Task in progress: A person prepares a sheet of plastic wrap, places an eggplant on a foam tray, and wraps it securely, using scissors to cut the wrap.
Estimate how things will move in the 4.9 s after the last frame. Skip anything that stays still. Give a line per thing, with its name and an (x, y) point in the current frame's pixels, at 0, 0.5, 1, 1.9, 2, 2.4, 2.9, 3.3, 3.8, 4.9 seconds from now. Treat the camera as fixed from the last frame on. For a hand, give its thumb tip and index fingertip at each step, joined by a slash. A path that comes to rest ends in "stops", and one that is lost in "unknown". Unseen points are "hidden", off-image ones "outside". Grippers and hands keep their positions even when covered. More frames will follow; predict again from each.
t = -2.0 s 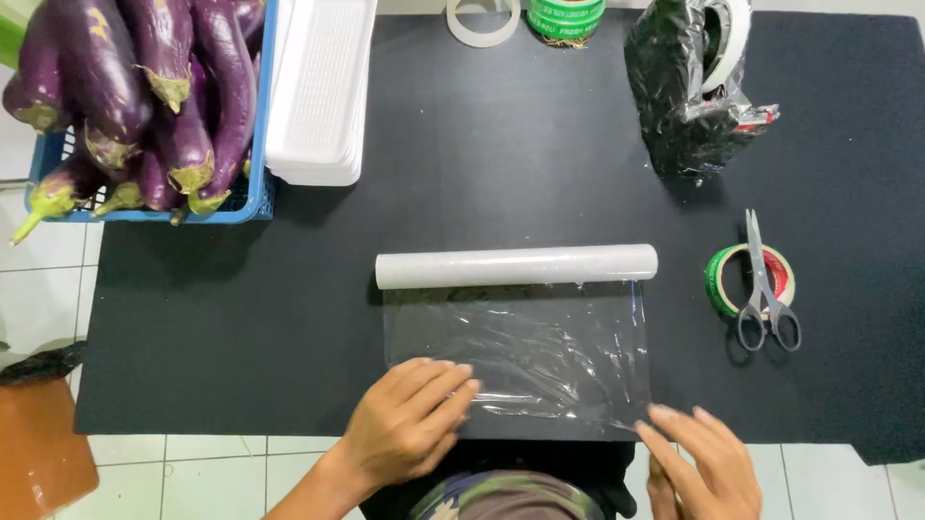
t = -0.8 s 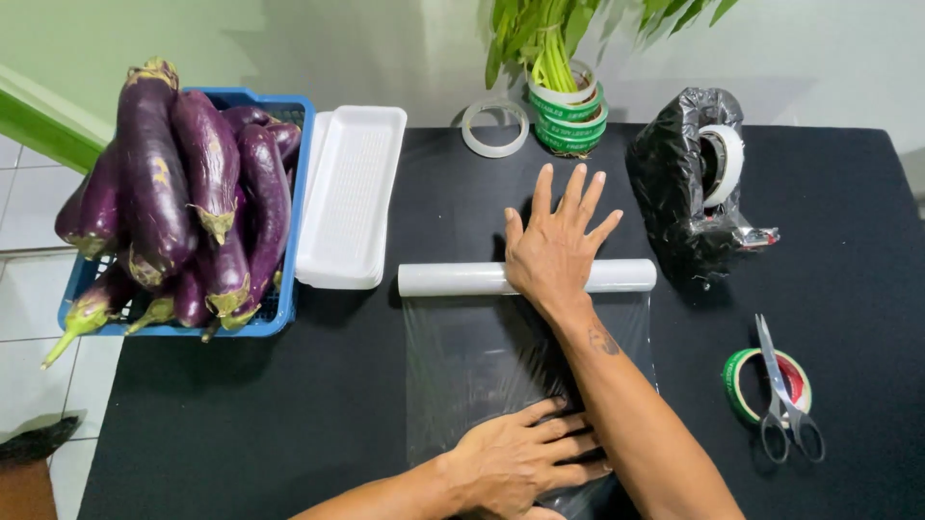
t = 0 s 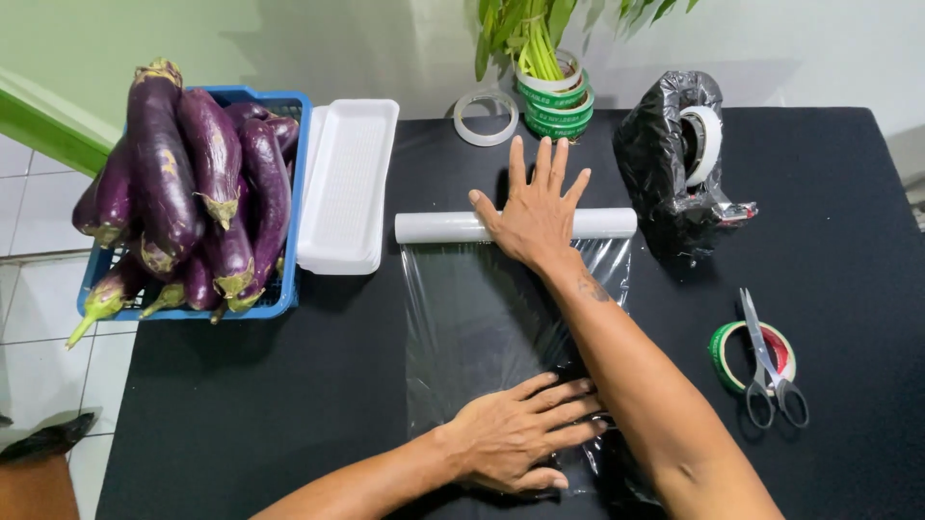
roll of plastic wrap: (516, 225) (520, 231) (515, 206) (508, 143) (508, 141) (510, 142) (525, 187) stops
clear plastic wrap sheet: (509, 361) (515, 370) (523, 359) (505, 287) (505, 288) (527, 325) (530, 326) (532, 324) (535, 325) (536, 338)
left hand: (567, 485)/(604, 426) (579, 473)/(595, 417) (552, 365)/(554, 313) (556, 365)/(571, 296) (556, 366)/(573, 296) (553, 371)/(565, 299) (482, 368)/(456, 327) (418, 463)/(416, 471) (425, 463)/(406, 442) (427, 475)/(398, 433)
right hand: (474, 193)/(519, 138) (487, 196)/(515, 154) (495, 215)/(529, 161) (518, 75)/(571, 26) (523, 71)/(574, 23) (560, 155)/(566, 127) (689, 440)/(695, 414) (679, 486)/(680, 496) (679, 488)/(690, 487) (674, 510)/outside

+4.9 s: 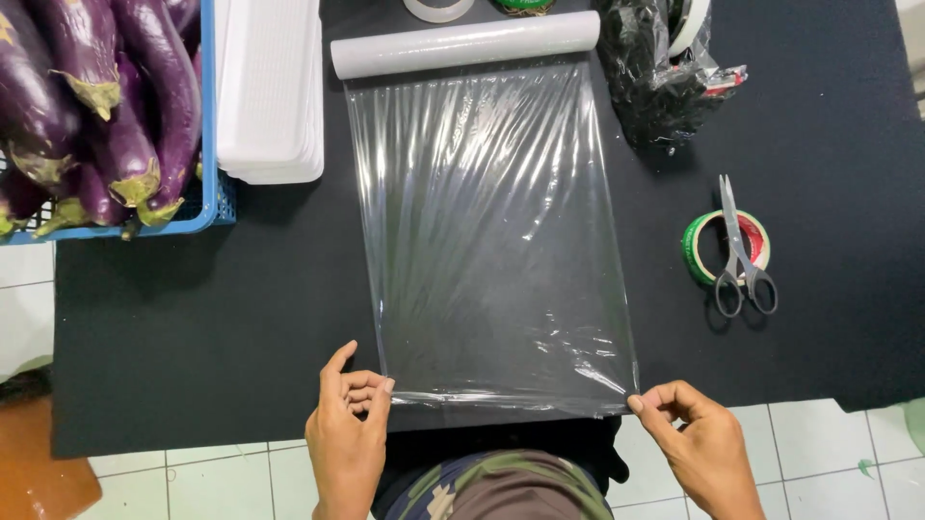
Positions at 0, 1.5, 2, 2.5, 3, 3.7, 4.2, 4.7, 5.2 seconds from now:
roll of plastic wrap: (465, 45) (465, 45) (465, 45) (447, 3) (451, 1) (464, 22) stops
clear plastic wrap sheet: (494, 238) (489, 261) (487, 270) (472, 218) (474, 206) (479, 229) (481, 222) (481, 221) (476, 229)
left hand: (385, 383)/(354, 345) (387, 377)/(381, 350) (530, 244)/(521, 189) (529, 245)/(529, 185) (531, 246)/(541, 168) (527, 249)/(537, 177) (525, 242)/(526, 188) (529, 238)/(519, 189) (530, 244)/(529, 184)
right hand: (634, 399)/(640, 417) (672, 445)/(661, 452) (462, 124)/(467, 84) (412, 41)/outside (426, 1)/outside (471, 67)/(475, 57) (418, 76)/(413, 60) (384, 82)/(378, 57) (447, 54)/(451, 55)

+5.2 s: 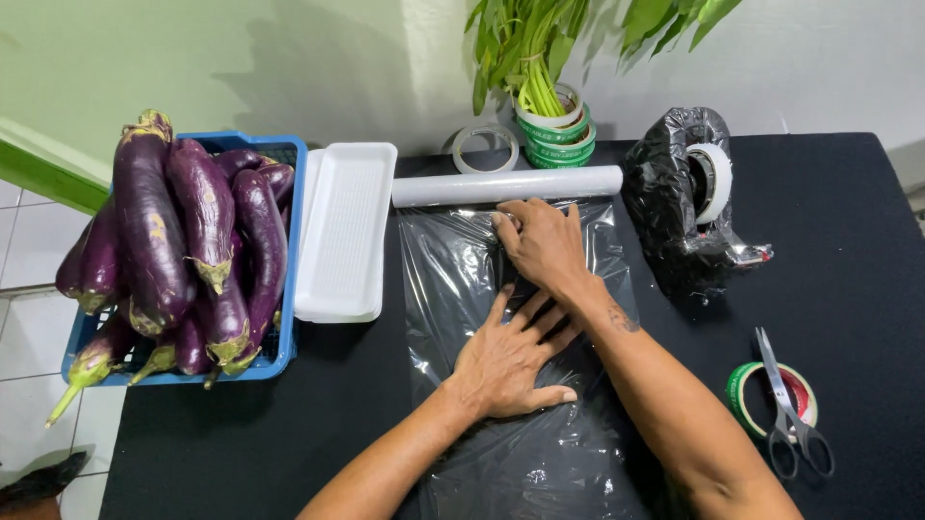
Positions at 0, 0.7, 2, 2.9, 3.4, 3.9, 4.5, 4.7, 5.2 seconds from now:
clear plastic wrap sheet: (520, 368) (523, 375) (539, 385) stops
white foam tray: (347, 230) (347, 230) (347, 230) (347, 230) (349, 228) (362, 428) (326, 462) stops
dark purple eggplant with tan scar: (150, 224) (150, 224) (150, 224) (150, 224) (150, 224) (150, 224) (158, 216) (165, 196) (289, 445)
left hand: (578, 396)/(572, 332) (576, 400)/(569, 330) (479, 485)/(449, 412) outside/(411, 448) (371, 294)/(361, 303) outside (202, 264)/(142, 257) (191, 204)/(128, 222) (280, 473)/(266, 466)
right hand: (496, 216)/(498, 213) (514, 253)/(501, 234) (643, 456)/(651, 391) (669, 464)/(681, 400) (692, 452)/(700, 408) (693, 443)/(700, 402) (696, 432)/(702, 389) (692, 428)/(700, 391) (684, 437)/(696, 395)

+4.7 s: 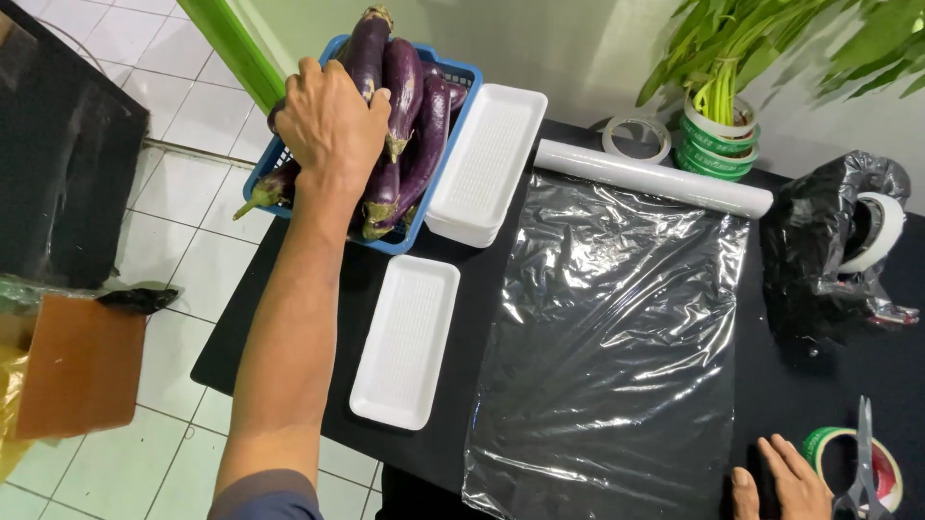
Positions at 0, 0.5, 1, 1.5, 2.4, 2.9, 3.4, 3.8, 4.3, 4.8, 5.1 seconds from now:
clear plastic wrap sheet: (614, 350) (614, 350) (614, 350) (607, 346) (598, 357) (619, 358) (626, 357) (625, 354) (622, 346) (609, 346) (597, 340)
white foam tray: (405, 342) (405, 342) (405, 342) (406, 338) (393, 387) (542, 402) (591, 404) (601, 404) stops
dark purple eggplant with tan scar: (361, 79) (386, 314) (399, 330) (405, 330) (401, 387) (543, 409) (592, 406) (600, 405) (597, 397) stops
left hand: (385, 88)/(336, 85) (380, 327)/(366, 321) (399, 349)/(381, 342) (434, 370)/(390, 292) (386, 443)/(394, 358) (509, 446)/(562, 374) (565, 445)/(620, 378) (566, 455)/(635, 378) (503, 457)/(522, 441) (489, 423)/(491, 383) (473, 468)/(467, 409)
right hand: (741, 466)/(762, 436) (732, 468)/(759, 435) (734, 457)/(756, 437) outside/(496, 504) (513, 508)/(515, 509) (514, 516)/(520, 513) outside/(516, 519) outside/(517, 519) outside outside/(488, 496) outside

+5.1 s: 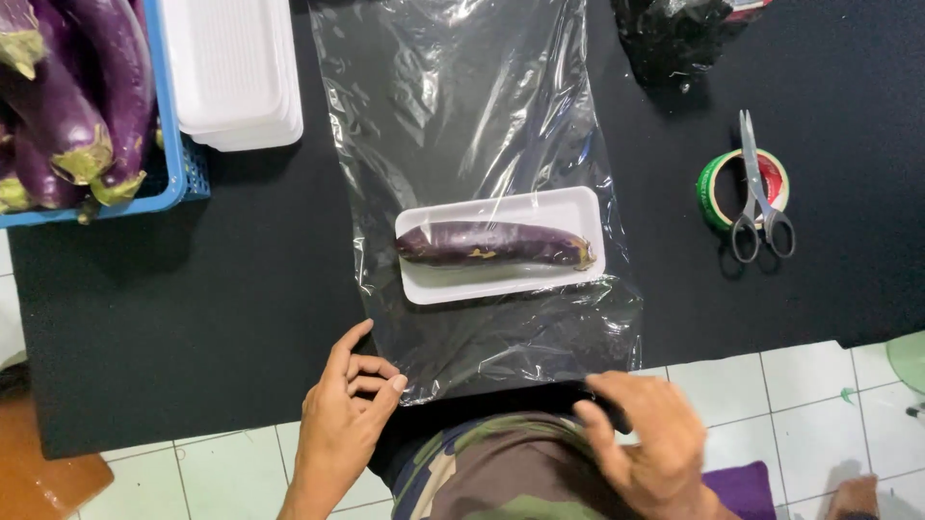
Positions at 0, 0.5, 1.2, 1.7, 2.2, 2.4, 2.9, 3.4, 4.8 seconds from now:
clear plastic wrap sheet: (477, 181) (487, 184) (487, 183) (483, 182) (487, 181) (489, 182) (482, 177) (485, 174) (458, 35)
white foam tray: (500, 246) (500, 246) (500, 246) (500, 246) (500, 246) (500, 246) (504, 243) (503, 239) (490, 89)
dark purple eggplant with tan scar: (494, 244) (494, 244) (494, 244) (494, 244) (494, 244) (494, 244) (499, 237) (497, 233) (489, 75)
left hand: (399, 376)/(374, 321) (394, 381)/(369, 330) (397, 387)/(368, 345) (395, 389)/(378, 354) (390, 392)/(378, 358) (374, 389)/(367, 358) (463, 298)/(466, 244) (458, 281)/(468, 235) (388, 79)/(427, 69)
right hand: (579, 410)/(586, 389) (654, 372)/(644, 389) (654, 368)/(652, 390) (650, 371)/(649, 392) (653, 374)/(651, 394) (697, 359)/(693, 363) (575, 286)/(575, 249) (580, 264)/(566, 241) (571, 75)/(573, 39)

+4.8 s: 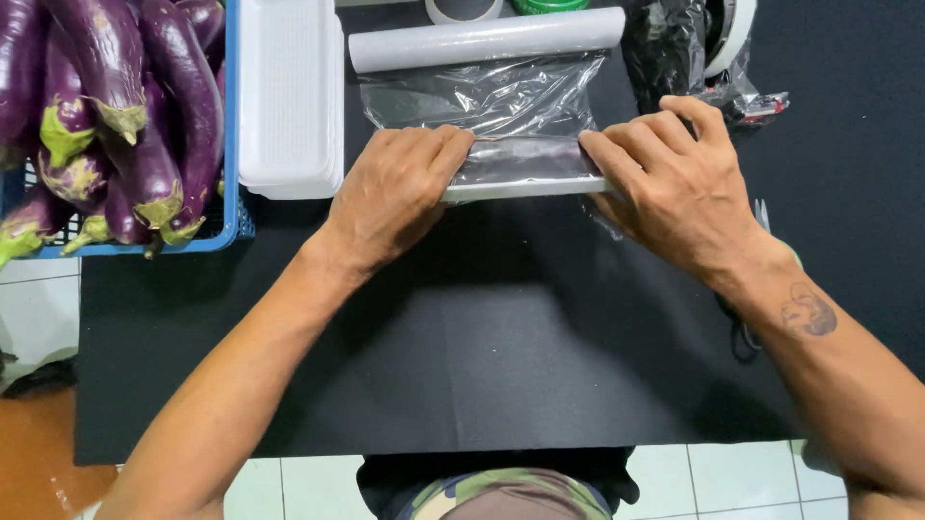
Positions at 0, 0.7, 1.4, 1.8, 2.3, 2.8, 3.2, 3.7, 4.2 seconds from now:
clear plastic wrap sheet: (488, 118) (496, 188) (498, 191) stops
white foam tray: (513, 168) (511, 291) stops
dark purple eggplant with tan scar: (513, 156) (506, 281) (506, 296) (507, 290) (506, 287) (506, 287) (504, 285) (507, 290) (506, 295)
left hand: (422, 159)/(456, 153) (468, 316)/(476, 278) (477, 326)/(479, 295) (485, 342)/(474, 293) (365, 264)/(367, 228) (387, 274)/(381, 270) (394, 274)/(398, 271) (394, 267)/(411, 254) (380, 267)/(409, 250)
right hand: (585, 167)/(588, 139) (581, 306)/(568, 283) (626, 251)/(629, 268) (638, 222)/(629, 238) (635, 223)/(624, 225) (626, 222)/(616, 226) (520, 294)/(517, 275) (445, 301)/(434, 276) (446, 310)/(434, 282)

